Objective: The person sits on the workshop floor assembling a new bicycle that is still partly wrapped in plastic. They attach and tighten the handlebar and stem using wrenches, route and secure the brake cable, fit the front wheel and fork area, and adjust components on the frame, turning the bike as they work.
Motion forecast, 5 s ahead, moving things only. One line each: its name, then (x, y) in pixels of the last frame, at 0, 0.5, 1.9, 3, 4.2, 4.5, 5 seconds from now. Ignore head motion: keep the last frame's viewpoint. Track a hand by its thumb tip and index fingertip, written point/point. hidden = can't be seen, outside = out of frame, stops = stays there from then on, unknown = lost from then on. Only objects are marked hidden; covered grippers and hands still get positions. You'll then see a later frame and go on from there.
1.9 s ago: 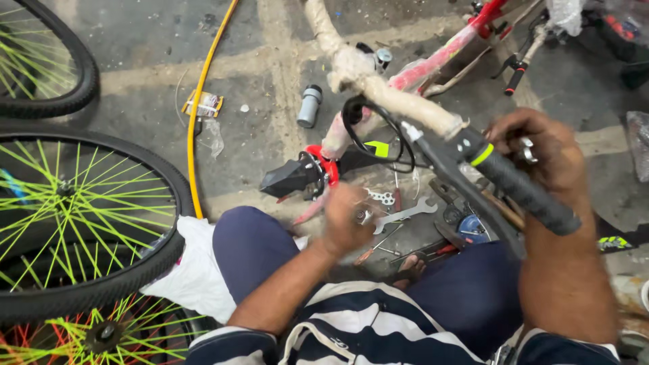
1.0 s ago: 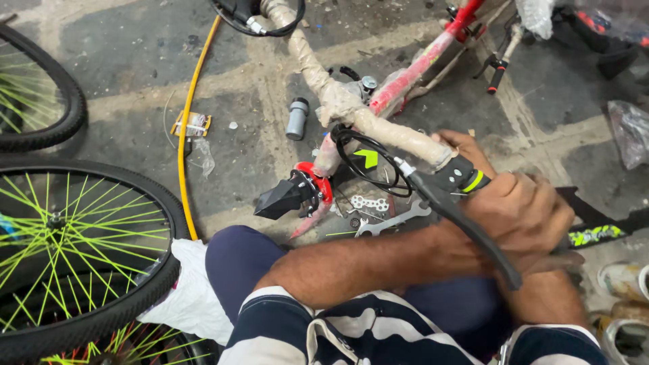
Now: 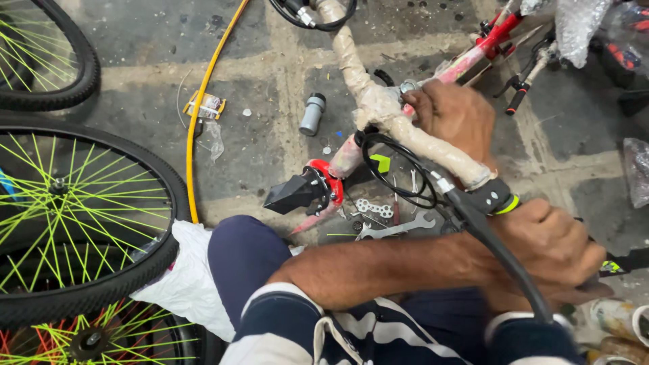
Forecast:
red bicycle frame with wrapped handlebar: (401, 114) (408, 113) (408, 114) (417, 110) (418, 109) (419, 107) (414, 112)
metal socket wrench: (410, 89) (400, 84) (406, 82) (413, 76) (419, 78) (412, 76) (412, 86)
left hand: (605, 293)/(569, 260) (574, 273)/(555, 254) (597, 272)/(563, 242) (603, 272)/(568, 232) (605, 273)/(569, 233) (589, 268)/(574, 232) (600, 283)/(590, 244)
right hand: (408, 91)/(421, 95) (407, 72)/(417, 76) (424, 70)/(426, 77) (422, 67)/(427, 74) (433, 65)/(439, 75) (413, 61)/(426, 66) (416, 78)/(412, 78)

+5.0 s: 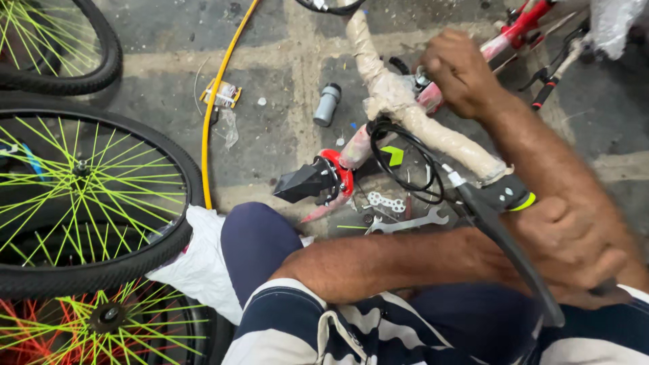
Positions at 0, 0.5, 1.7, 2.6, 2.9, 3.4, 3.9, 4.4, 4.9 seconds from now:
red bicycle frame with wrapped handlebar: (421, 103) (418, 100) (424, 100) (438, 84) (436, 89) (439, 92) (438, 90) (435, 98) (440, 101)
black brake cable: (343, 11) (343, 11) (343, 11) outside outside outside outside outside (336, 14)
left hand: (615, 295)/(606, 252) (610, 287)/(613, 253) (525, 291)/(571, 277) outside outside outside outside (337, 4)/outside (320, 48)/outside
right hand: (426, 67)/(423, 67) (429, 82)/(438, 67) (363, 227)/(368, 230) outside outside outside outside outside outside

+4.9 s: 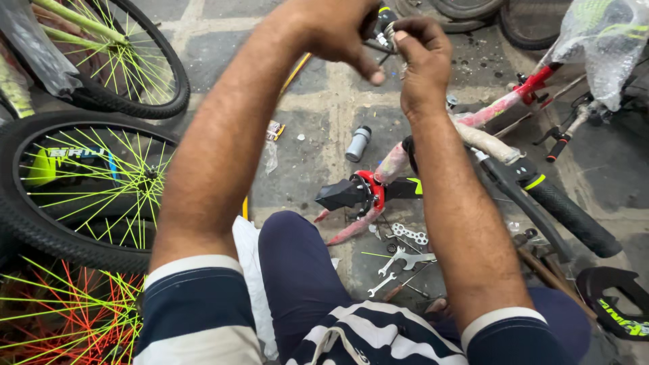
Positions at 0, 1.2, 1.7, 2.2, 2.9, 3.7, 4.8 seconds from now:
red bicycle frame with wrapped handlebar: (464, 122) (464, 122) (388, 181) stops
black brake cable: (386, 57) (397, 75) hidden hidden hidden hidden hidden
left hand: (375, 76)/(369, 30) (395, 102)/(396, 109) unknown
right hand: (402, 37)/(403, 28) (418, 25)/(423, 24) (387, 178)/(396, 168) (418, 277)/(425, 270) (393, 306)/(395, 297) (433, 233)/(442, 231) outside

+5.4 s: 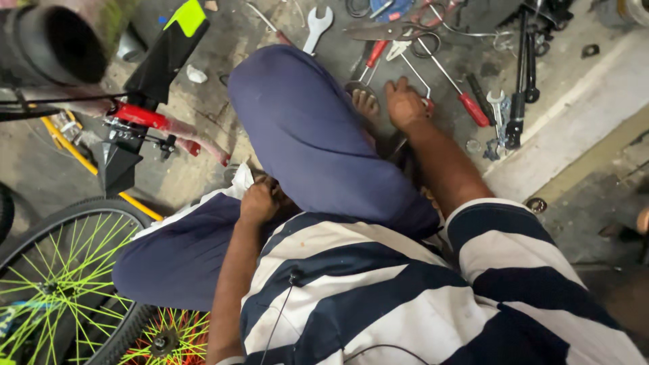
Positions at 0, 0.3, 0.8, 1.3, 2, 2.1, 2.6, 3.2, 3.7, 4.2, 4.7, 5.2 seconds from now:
red bicycle frame with wrapped handlebar: (86, 96) (86, 96) (86, 96) (86, 96) (72, 66) (64, 74) (78, 53) (56, 70) (56, 70) (72, 42) (83, 50) (87, 51)
black brake cable: hidden hidden hidden (55, 60) (55, 60) (55, 60) (55, 60) (116, 113) (107, 61) (73, 64) (90, 78) (103, 66)
small silver spanner: (414, 96) (372, 102) (293, 113) (197, 126) (168, 128) (188, 129) hidden hidden hidden hidden hidden hidden
left hand: (279, 198)/(274, 182) (276, 192)/(274, 181) (228, 155)/(212, 145) (204, 122)/(180, 118) (192, 126)/(179, 126) (186, 133)/(168, 127) (186, 127)/(166, 124) (211, 141)/(190, 125) (180, 154)/(167, 148) (185, 121)/(175, 117) (181, 119)/(176, 115) (181, 120)/(175, 124)
right hand: (390, 95)/(389, 85) (394, 85)/(397, 79) (389, 27)/(396, 12) (228, 119)/(227, 110) (197, 116)/(193, 108) (213, 120)/(213, 113) (166, 78)/(147, 47) (252, 136)/(249, 134) (138, 91)/(133, 82) (98, 96)/(95, 88) (129, 110)/(122, 98) (158, 118)/(132, 118)

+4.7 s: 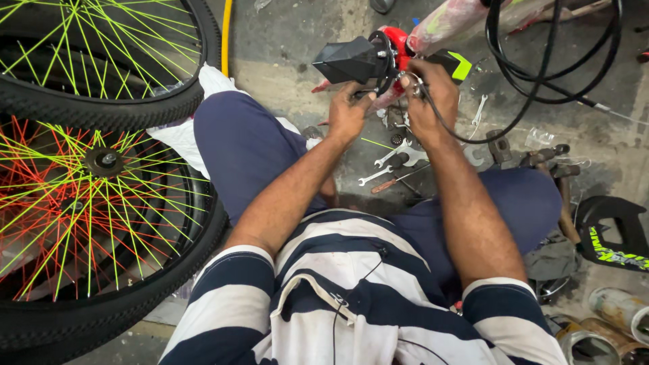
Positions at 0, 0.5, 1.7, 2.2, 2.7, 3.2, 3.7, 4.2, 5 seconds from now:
red bicycle frame with wrapped handlebar: (441, 25) (439, 27) (434, 28) (431, 30) (430, 30) (426, 34) (424, 35) (422, 35) (419, 39)
black brake cable: (522, 114) (526, 115) (518, 102) (516, 102) (517, 98) (514, 98) (512, 98) (507, 102) (503, 104)
right hand: (406, 78)/(413, 68) (394, 94)/(390, 75) (388, 98)/(386, 83) (392, 97)/(386, 86) (392, 100)/(386, 86) (393, 94)/(386, 86) (388, 97)/(386, 87) (391, 104)/(385, 85) (393, 94)/(384, 82)

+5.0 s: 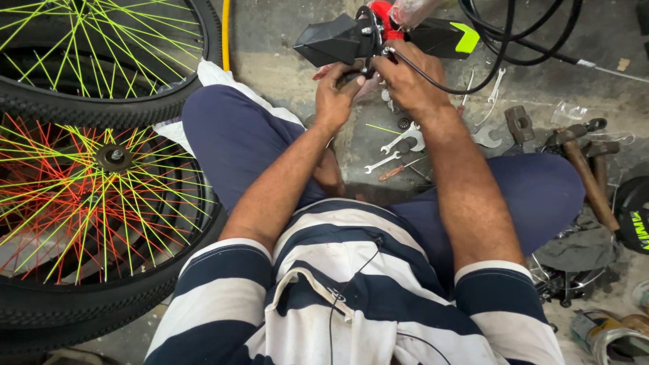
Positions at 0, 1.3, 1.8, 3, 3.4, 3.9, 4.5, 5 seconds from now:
black brake cable: (495, 71) (495, 72) (496, 69) (492, 63) (492, 63) (491, 64) (494, 63) (512, 62)

